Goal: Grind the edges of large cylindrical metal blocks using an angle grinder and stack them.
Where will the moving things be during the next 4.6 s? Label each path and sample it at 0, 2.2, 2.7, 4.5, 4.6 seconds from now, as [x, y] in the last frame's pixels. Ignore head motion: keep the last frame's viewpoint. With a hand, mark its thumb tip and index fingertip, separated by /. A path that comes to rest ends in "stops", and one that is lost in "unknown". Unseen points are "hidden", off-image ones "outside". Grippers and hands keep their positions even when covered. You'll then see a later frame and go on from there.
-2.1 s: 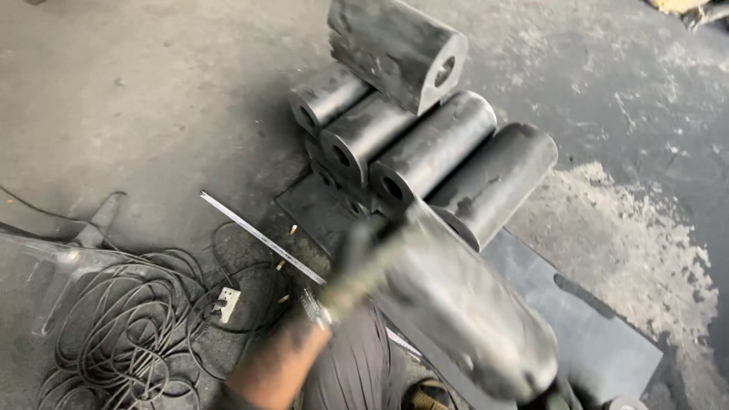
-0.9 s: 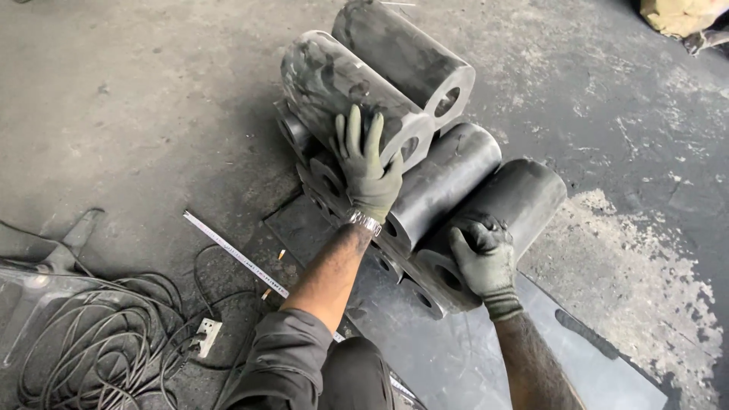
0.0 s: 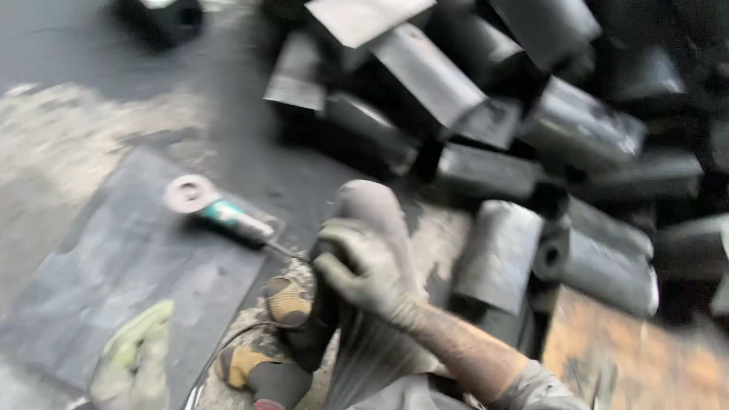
dark metal block with a bore: hidden hidden [271, 146] [246, 206] [202, 263]
left hand: [159, 331]/[161, 318] [200, 262]/[209, 252] [263, 238]/[267, 230] outside outside

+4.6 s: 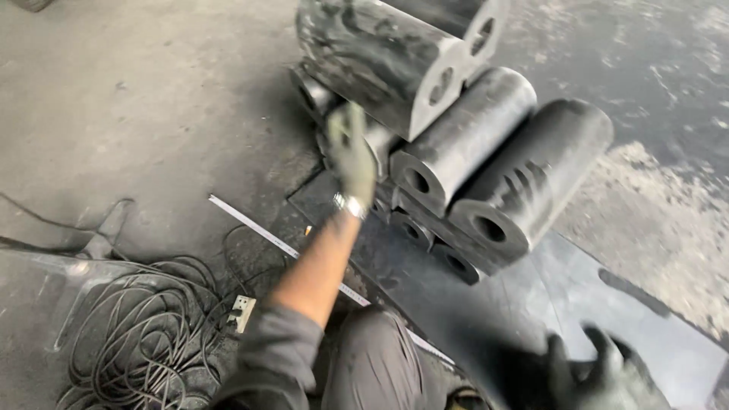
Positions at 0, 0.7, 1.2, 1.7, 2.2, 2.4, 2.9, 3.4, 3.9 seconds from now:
dusty metal block with a bore: [382, 63] [362, 59] [523, 229] stops
dark metal block with a bore: [575, 385] hidden hidden [604, 374] [604, 374] [604, 374] [620, 358] [612, 377] [616, 394]
teal angle grinder with green disc: [683, 409] [683, 409] [683, 409] [683, 409] [683, 409] [683, 409] [683, 409] outside outside
left hand: [357, 114]/[356, 110] outside/[296, 7] outside [252, 22]/[276, 23] [441, 157]/[411, 136] [479, 235]/[473, 209] outside/[612, 371] outside/[589, 384] outside/[606, 406]
right hand: [560, 345]/[590, 327] [448, 157]/[466, 160] [447, 170]/[469, 175] [443, 152]/[465, 165] [467, 182]/[484, 184] [478, 256]/[499, 228] outside outside outside

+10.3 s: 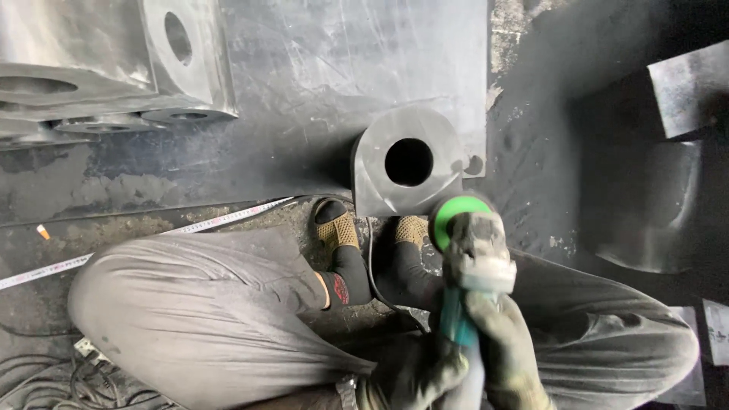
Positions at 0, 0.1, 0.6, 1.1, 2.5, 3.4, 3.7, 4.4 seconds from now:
teal angle grinder with green disc: [467, 296] [467, 263] [466, 286] [468, 282] [477, 283] [492, 300] [486, 290] [479, 301]
left hand: [467, 335]/[467, 340] [463, 327]/[461, 335] [459, 335]/[457, 346] [462, 336]/[464, 339] [411, 138]/[406, 94] [413, 150]/[415, 104] [409, 152]/[414, 105] [405, 149]/[411, 100]
right hand: [476, 300]/[461, 287] [478, 261]/[456, 257] [475, 281]/[458, 273] [477, 279]/[456, 272] [460, 297]/[465, 275] [476, 315]/[480, 290] [474, 312]/[477, 281] [462, 325]/[465, 282]

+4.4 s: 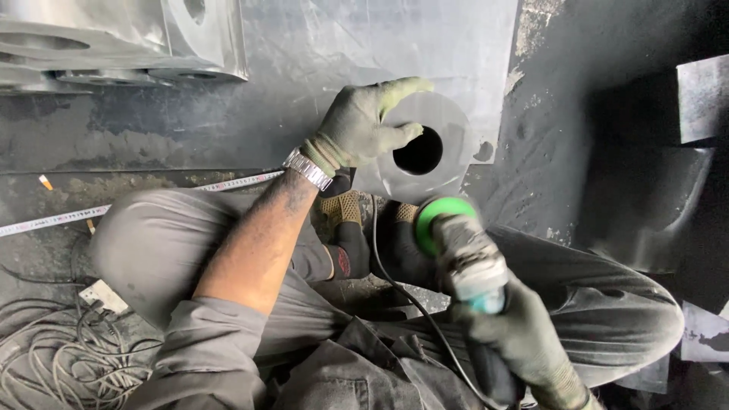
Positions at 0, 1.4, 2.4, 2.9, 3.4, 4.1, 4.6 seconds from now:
teal angle grinder with green disc: [478, 290] [476, 289] [461, 306] [476, 292] [502, 296] [477, 290] [488, 273]
right hand: [460, 313]/[465, 271] [455, 307]/[461, 274] [440, 333]/[449, 289] [456, 306]/[465, 277] [486, 309]/[492, 293] [457, 303]/[463, 274] [467, 288]/[474, 266]

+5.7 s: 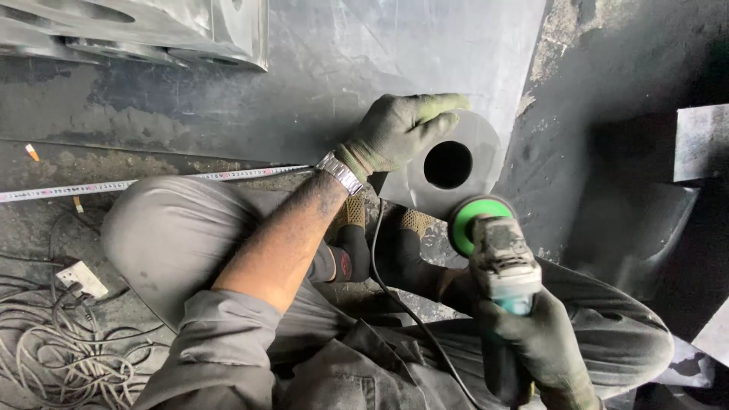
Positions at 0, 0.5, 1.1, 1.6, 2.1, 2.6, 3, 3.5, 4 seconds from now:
dark metal block with a bore: [442, 164] [446, 159] [430, 146] stops
teal angle grinder with green disc: [505, 294] [560, 295] [459, 291] [493, 263] [501, 259] [474, 263] [480, 258] [486, 265] [554, 269]
left hand: [449, 120]/[465, 99] [454, 119]/[454, 97] [425, 119]/[468, 78] [436, 123]/[468, 88] [450, 96]/[454, 92] [448, 94]/[453, 90] [447, 90]/[450, 86] [446, 92]/[449, 88] [435, 71]/[425, 73]
right hand: [491, 316]/[492, 283] [544, 303]/[543, 289] [434, 309]/[445, 271] [475, 273]/[480, 257] [481, 273]/[483, 252] [464, 289]/[467, 248] [462, 279]/[470, 244] [468, 276]/[472, 253] [547, 270]/[543, 261]

